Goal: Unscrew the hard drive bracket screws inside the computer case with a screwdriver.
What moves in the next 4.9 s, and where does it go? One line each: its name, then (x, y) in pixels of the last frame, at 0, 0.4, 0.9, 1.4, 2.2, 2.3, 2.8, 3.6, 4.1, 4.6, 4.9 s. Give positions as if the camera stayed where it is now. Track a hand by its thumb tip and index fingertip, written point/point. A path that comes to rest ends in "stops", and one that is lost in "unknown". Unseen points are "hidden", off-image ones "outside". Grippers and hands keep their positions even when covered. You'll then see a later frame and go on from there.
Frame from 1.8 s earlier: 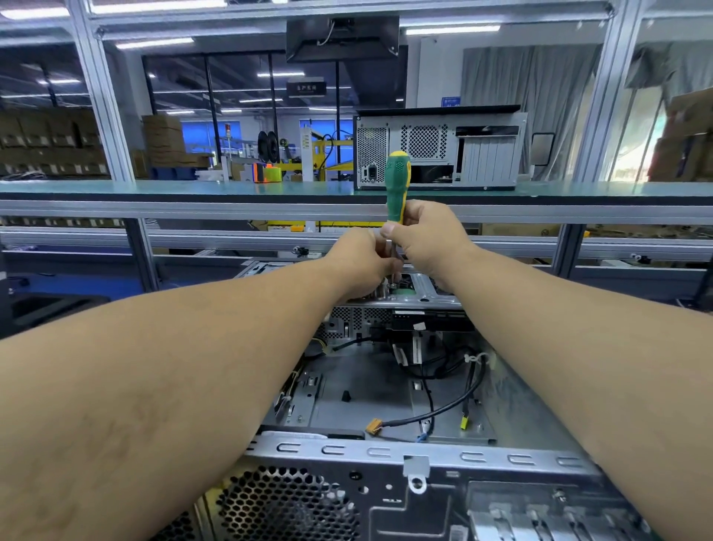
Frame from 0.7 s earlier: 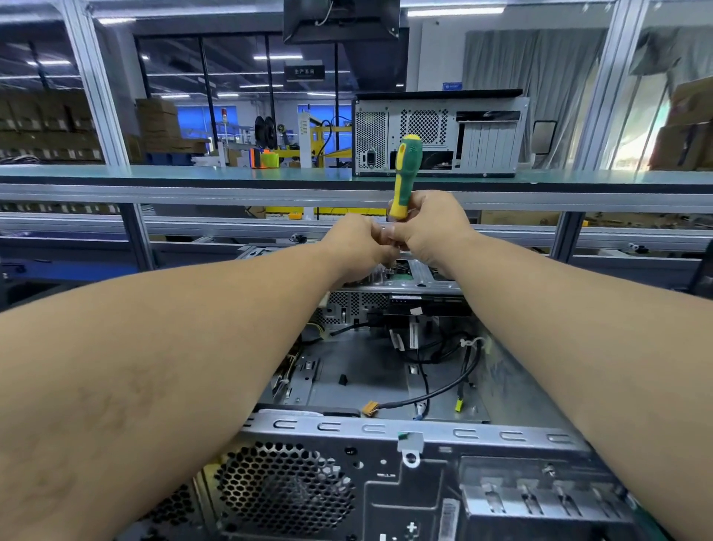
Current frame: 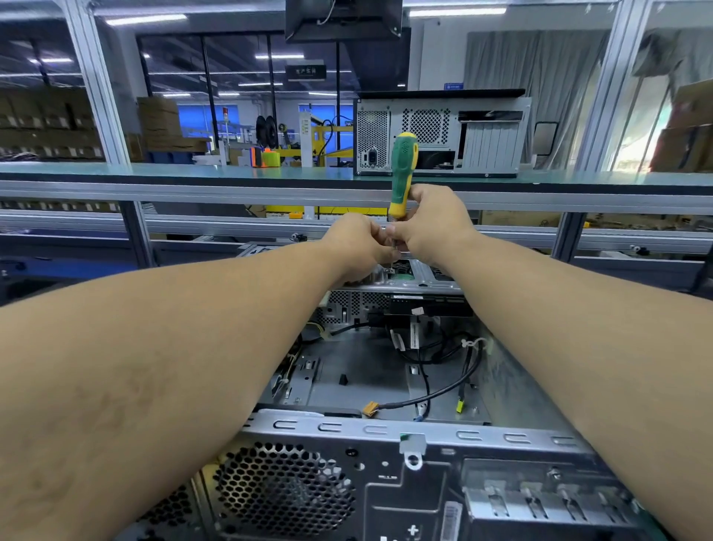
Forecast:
green and yellow screwdriver: (399, 201) (403, 200) (449, 181) (470, 195) (467, 199) (461, 200) (464, 199) (466, 205) (472, 206) (458, 205) (465, 206)
left hand: (395, 257)/(387, 258) (399, 270)/(391, 267) (394, 251)/(386, 264) (370, 237)/(386, 234) (377, 240)/(402, 239) (377, 241)/(402, 240) (464, 136)/(463, 165) (489, 139)/(458, 159) (477, 146)/(470, 170) (486, 144)/(448, 158) (492, 149)/(467, 169)
right hand: (388, 228)/(392, 205) (385, 226)/(392, 206) (428, 200)/(437, 193) (448, 212)/(464, 210) (452, 216)/(463, 209) (446, 219)/(458, 207) (455, 226)/(452, 216) (453, 232)/(452, 226) (457, 227)/(471, 232) (444, 234)/(459, 236) (447, 236)/(461, 236)

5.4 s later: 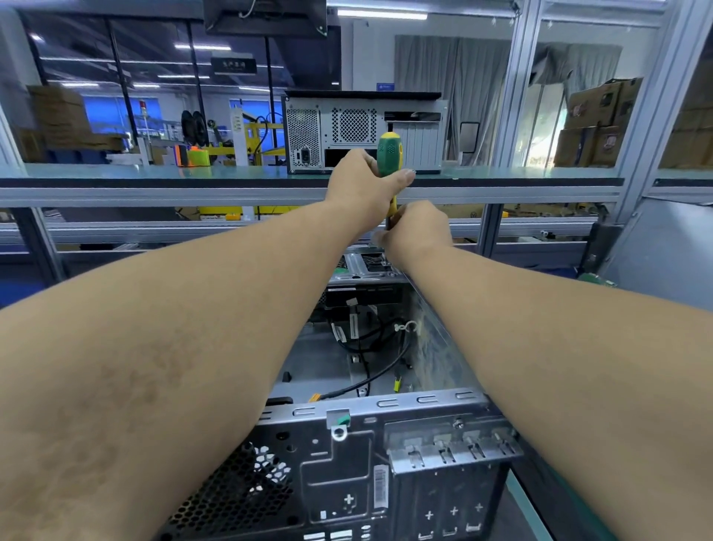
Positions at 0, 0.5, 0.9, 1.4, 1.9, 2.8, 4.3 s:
green and yellow screwdriver: (390, 170) (386, 183) (391, 184) (393, 184) (385, 185) (383, 184) (377, 180)
left hand: (411, 168)/(383, 174) (407, 193)/(389, 203) (397, 192)/(386, 201) (396, 194)/(388, 199) (398, 192)/(382, 196) (392, 188)/(382, 199) (392, 187)/(380, 202)
right hand: (374, 234)/(390, 233) (386, 234)/(395, 232) (391, 233)/(392, 232) (395, 238)/(395, 235) (392, 237)/(392, 233) (386, 234)/(385, 238) (384, 236)/(385, 236)

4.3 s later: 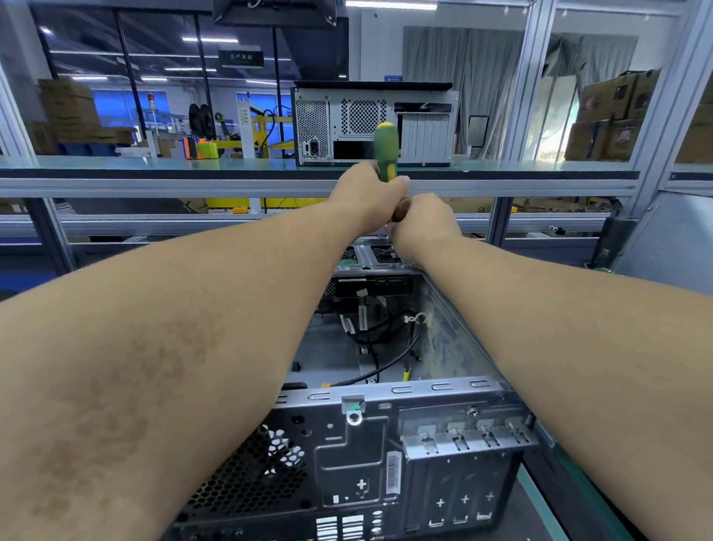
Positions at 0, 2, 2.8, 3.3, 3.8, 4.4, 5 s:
green and yellow screwdriver: (388, 171) (350, 186) (340, 189) (332, 191) (336, 194) (332, 172) (335, 174)
left hand: (403, 177)/(391, 193) (299, 175)/(308, 174) (336, 99)/(341, 145) (341, 143)/(336, 161) (357, 154)/(313, 166) (359, 172)/(339, 181) (360, 179)/(324, 193)
right hand: (394, 227)/(396, 227) (336, 232)/(342, 237) (323, 241)/(348, 242) (318, 243)/(342, 247) (312, 216)/(340, 219) (319, 234)/(340, 243) (325, 246)/(341, 251)

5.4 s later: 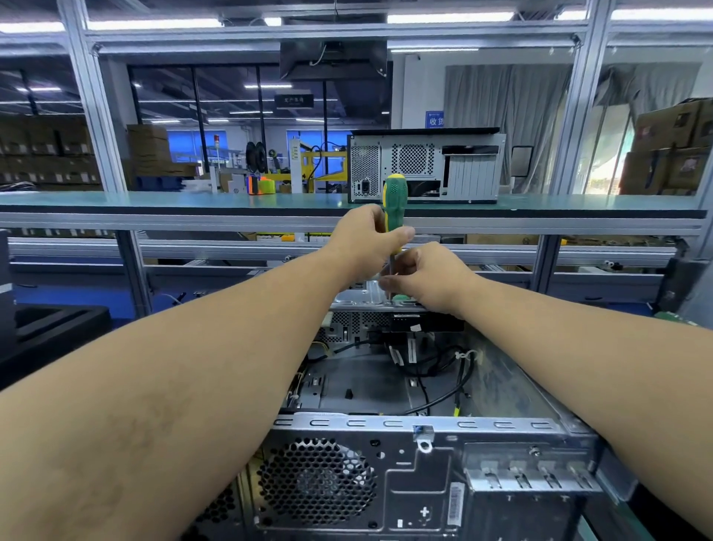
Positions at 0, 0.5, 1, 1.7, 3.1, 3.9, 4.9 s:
left hand: (411, 226)/(395, 234) (408, 227)/(401, 238) (408, 227)/(399, 237) (413, 228)/(402, 237) (419, 226)/(395, 236) (409, 220)/(401, 233) (367, 227)/(380, 230)
right hand: (380, 281)/(391, 286) (385, 281)/(393, 286) (386, 281)/(394, 286) (383, 280)/(390, 285) (383, 275)/(391, 279) (388, 274)/(384, 282) (395, 265)/(390, 271)

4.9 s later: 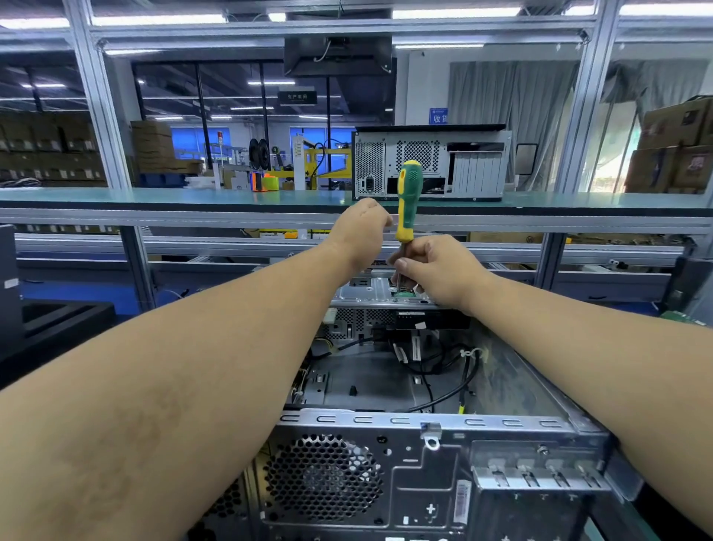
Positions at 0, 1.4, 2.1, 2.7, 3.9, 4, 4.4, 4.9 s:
green and yellow screwdriver: (405, 223) (429, 216) (424, 217) (436, 215) (467, 233) (470, 231) (465, 234) (463, 230)
left hand: (372, 223)/(385, 227) (407, 292)/(380, 297) (402, 274)/(384, 284) (341, 226)/(343, 234) (441, 241)/(437, 249) (442, 240)/(438, 248) (446, 241)/(441, 249) (465, 189)/(458, 217)
right hand: (400, 262)/(395, 268) (419, 248)/(425, 259) (412, 250)/(419, 263) (424, 247)/(431, 259) (450, 266)/(464, 277) (452, 264)/(466, 274) (448, 269)/(467, 278) (454, 270)/(463, 275)

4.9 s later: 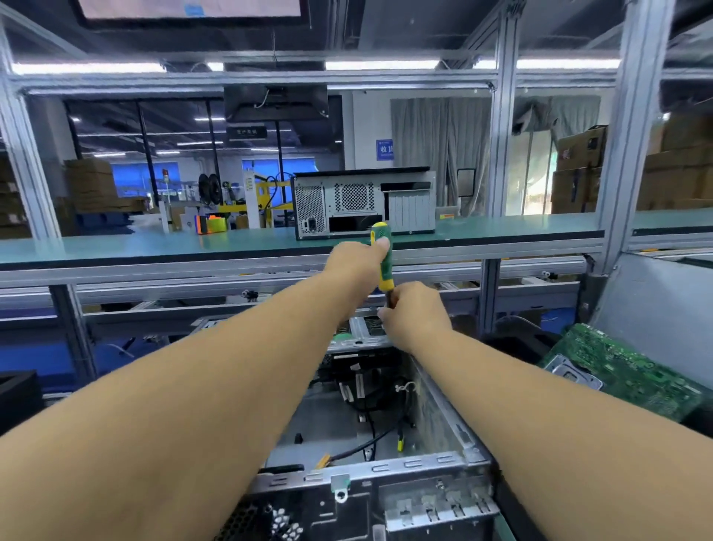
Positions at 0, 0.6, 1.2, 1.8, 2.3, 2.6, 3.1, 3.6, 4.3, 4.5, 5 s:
green and yellow screwdriver: (385, 274) (388, 262) (384, 236) (394, 263) (383, 266) (383, 267) (389, 265) (386, 260) (391, 268) (382, 262) (380, 260)
left hand: (382, 238)/(378, 264) (397, 271)/(392, 289) (383, 308)/(387, 315) (389, 307)/(392, 307) (391, 314)/(384, 322) (389, 311)/(391, 309) (386, 314)/(383, 322) (389, 312)/(384, 318) (387, 315)/(385, 321) (386, 315)/(384, 321) (384, 311)/(384, 315)
right hand: (384, 309)/(391, 314) (408, 278)/(404, 276) (377, 237)/(374, 251) (368, 266)/(378, 273) (370, 270)/(388, 257) (365, 276)/(383, 267) (373, 264)/(384, 261) (380, 268)/(375, 271) (372, 265)/(381, 266) (370, 270)/(384, 267) (368, 264)/(382, 264)

